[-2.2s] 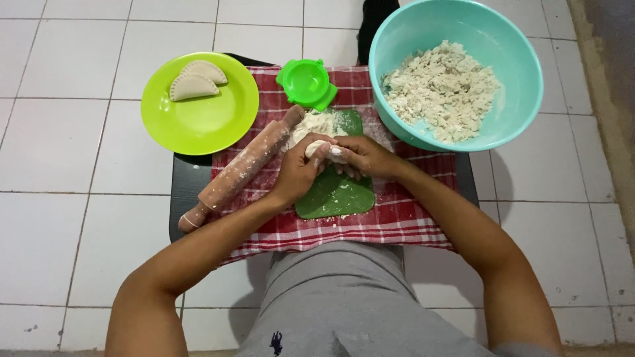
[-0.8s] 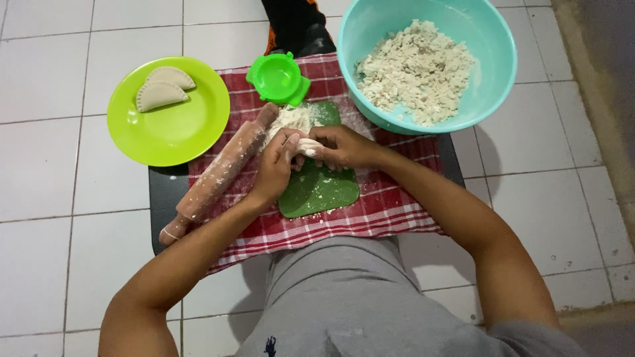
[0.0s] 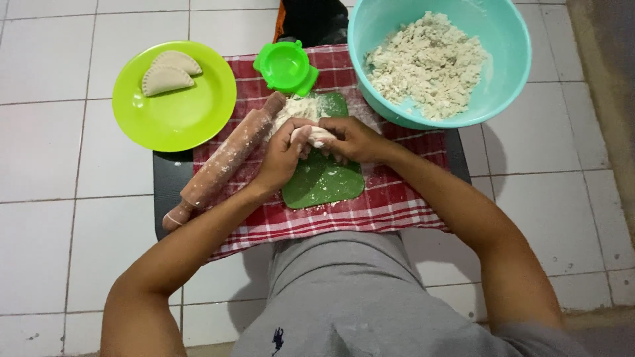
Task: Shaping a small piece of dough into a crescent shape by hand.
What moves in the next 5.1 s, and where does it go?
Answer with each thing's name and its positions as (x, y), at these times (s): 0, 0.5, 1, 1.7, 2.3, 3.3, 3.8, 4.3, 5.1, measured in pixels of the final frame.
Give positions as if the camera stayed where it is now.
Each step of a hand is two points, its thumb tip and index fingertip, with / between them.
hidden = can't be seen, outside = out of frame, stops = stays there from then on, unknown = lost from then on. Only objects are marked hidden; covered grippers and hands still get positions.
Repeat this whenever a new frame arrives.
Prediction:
small piece of white dough: (315, 136) (316, 136) (314, 135) (318, 138) (315, 130) (320, 144) (326, 146) (319, 132) (322, 142)
left hand: (305, 125)/(316, 123) (307, 127)/(315, 127) (309, 128)/(315, 129) (306, 129)/(304, 100) (318, 137)/(309, 134) (312, 137)/(315, 162) (332, 154)/(319, 156) (313, 133)/(315, 156) (325, 144)/(317, 143)
right hand: (319, 136)/(307, 133) (321, 139)/(306, 133) (318, 138)/(306, 137) (326, 133)/(323, 139) (329, 131)/(314, 132) (319, 137)/(314, 130) (323, 141)/(325, 151) (321, 135)/(315, 121) (321, 138)/(323, 146)

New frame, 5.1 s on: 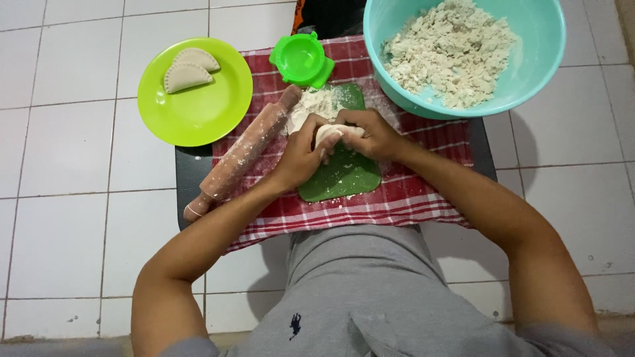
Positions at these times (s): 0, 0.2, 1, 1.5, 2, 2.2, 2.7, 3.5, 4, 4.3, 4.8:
small piece of white dough: (335, 132) (334, 133) (332, 119) (332, 120) (320, 123) (320, 129) (328, 130) (327, 143) stops
left hand: (338, 135)/(330, 134) (332, 131)/(331, 139) (328, 126)/(327, 121) (328, 125)/(319, 120) (330, 130)/(306, 127) (330, 130)/(302, 126) (335, 140)/(310, 137) (327, 132)/(322, 149) (336, 141)/(323, 144) (329, 132)/(320, 143) (324, 131)/(319, 150)
right hand: (334, 128)/(336, 136) (332, 128)/(337, 138) (339, 112)/(337, 121) (337, 114)/(329, 115) (331, 131)/(318, 112) (314, 155)/(310, 110) (327, 143)/(324, 141) (329, 157)/(329, 158) (330, 157)/(338, 164) (327, 149)/(331, 155) (328, 149)/(334, 161)

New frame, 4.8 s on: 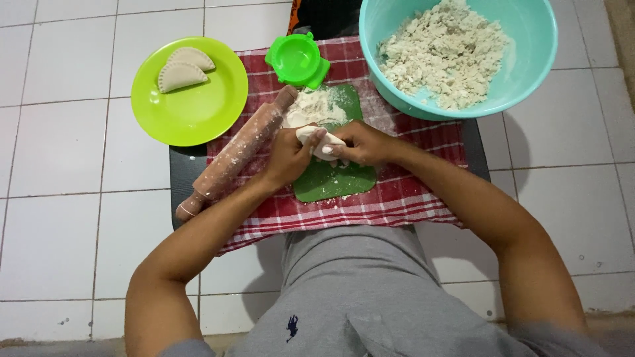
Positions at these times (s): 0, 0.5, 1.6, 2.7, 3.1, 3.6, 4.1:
left hand: (321, 130)/(316, 150) (329, 136)/(322, 137) (327, 142)/(319, 140) (318, 124)/(309, 154) (320, 132)/(319, 138) (324, 129)/(319, 133) (324, 127)/(319, 127)
right hand: (324, 148)/(331, 160) (328, 140)/(328, 157) (326, 153)/(327, 159) (331, 137)/(323, 145) (331, 134)/(329, 151) (329, 147)/(329, 151) (330, 142)/(325, 142)

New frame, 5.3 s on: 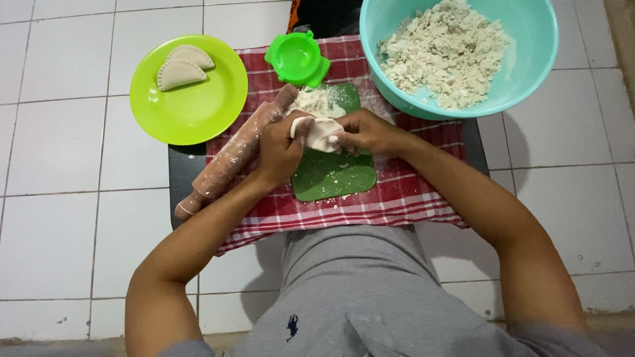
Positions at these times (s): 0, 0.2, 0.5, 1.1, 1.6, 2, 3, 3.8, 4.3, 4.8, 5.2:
small piece of white dough: (320, 134) (321, 135) (327, 122) (323, 121) (325, 127) (323, 128) (318, 125) (326, 124) (327, 128) (326, 120) (316, 124)
left hand: (309, 118)/(317, 122) (312, 121)/(316, 111) (306, 113)/(293, 90) (317, 126)/(325, 106) (327, 136)/(327, 104) (312, 125)/(326, 108) (316, 124)/(323, 97) (325, 141)/(311, 90) (330, 144)/(315, 89) (326, 129)/(321, 99) (318, 125)/(317, 104)
right hand: (331, 136)/(327, 145) (332, 139)/(331, 149) (342, 120)/(339, 134) (338, 122)/(321, 131) (335, 120)/(328, 137) (332, 132)/(326, 144) (331, 126)/(316, 113) (329, 125)/(319, 132) (325, 128)/(318, 129) (330, 119)/(323, 116) (322, 138)/(310, 111)

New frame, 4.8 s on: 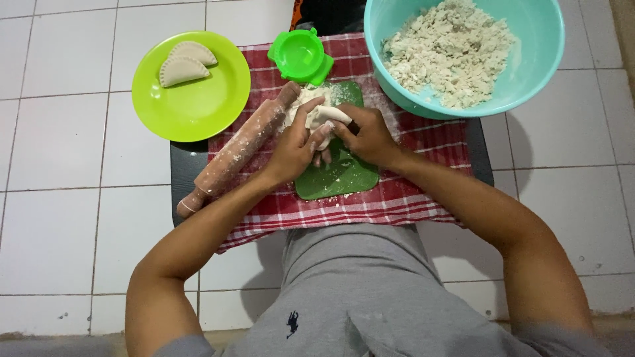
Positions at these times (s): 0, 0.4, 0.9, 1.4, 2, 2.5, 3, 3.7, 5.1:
small piece of white dough: (328, 119) (319, 123) (316, 123) (318, 123) (329, 130) (337, 124) (332, 121) (329, 121) (328, 128)
left hand: (328, 128)/(324, 97) (321, 123)/(320, 102) (319, 124)/(316, 98) (328, 127)/(321, 105) (330, 140)/(321, 109) (334, 140)/(323, 107) (329, 133)/(333, 105) (327, 131)/(326, 98) (326, 129)/(336, 109)
right hand: (333, 118)/(326, 114) (324, 137)/(313, 110) (334, 139)/(318, 99) (352, 131)/(321, 98) (331, 125)/(311, 111) (333, 122)/(337, 137) (337, 120)/(323, 123) (332, 128)/(317, 108) (334, 125)/(317, 118)

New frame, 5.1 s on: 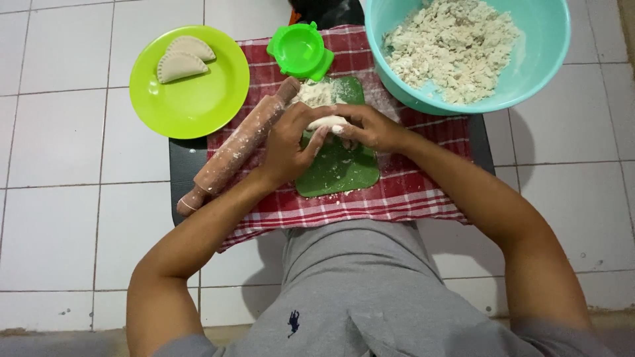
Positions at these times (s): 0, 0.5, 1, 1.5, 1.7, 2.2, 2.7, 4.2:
small piece of white dough: (328, 124) (326, 125) (321, 120) (332, 127) (336, 129) (335, 131) (332, 146) (330, 129)
left hand: (327, 126)/(337, 106) (328, 129)/(326, 117) (319, 118)/(319, 118) (337, 134)/(331, 110) (344, 142)/(331, 118) (338, 141)/(323, 101) (346, 158)/(327, 136) (326, 129)/(321, 130)
right hand: (335, 122)/(318, 114) (334, 127)/(319, 121) (333, 125)/(323, 107) (340, 130)/(317, 105) (338, 138)/(313, 103) (325, 139)/(313, 102) (331, 158)/(314, 108) (332, 137)/(334, 145)

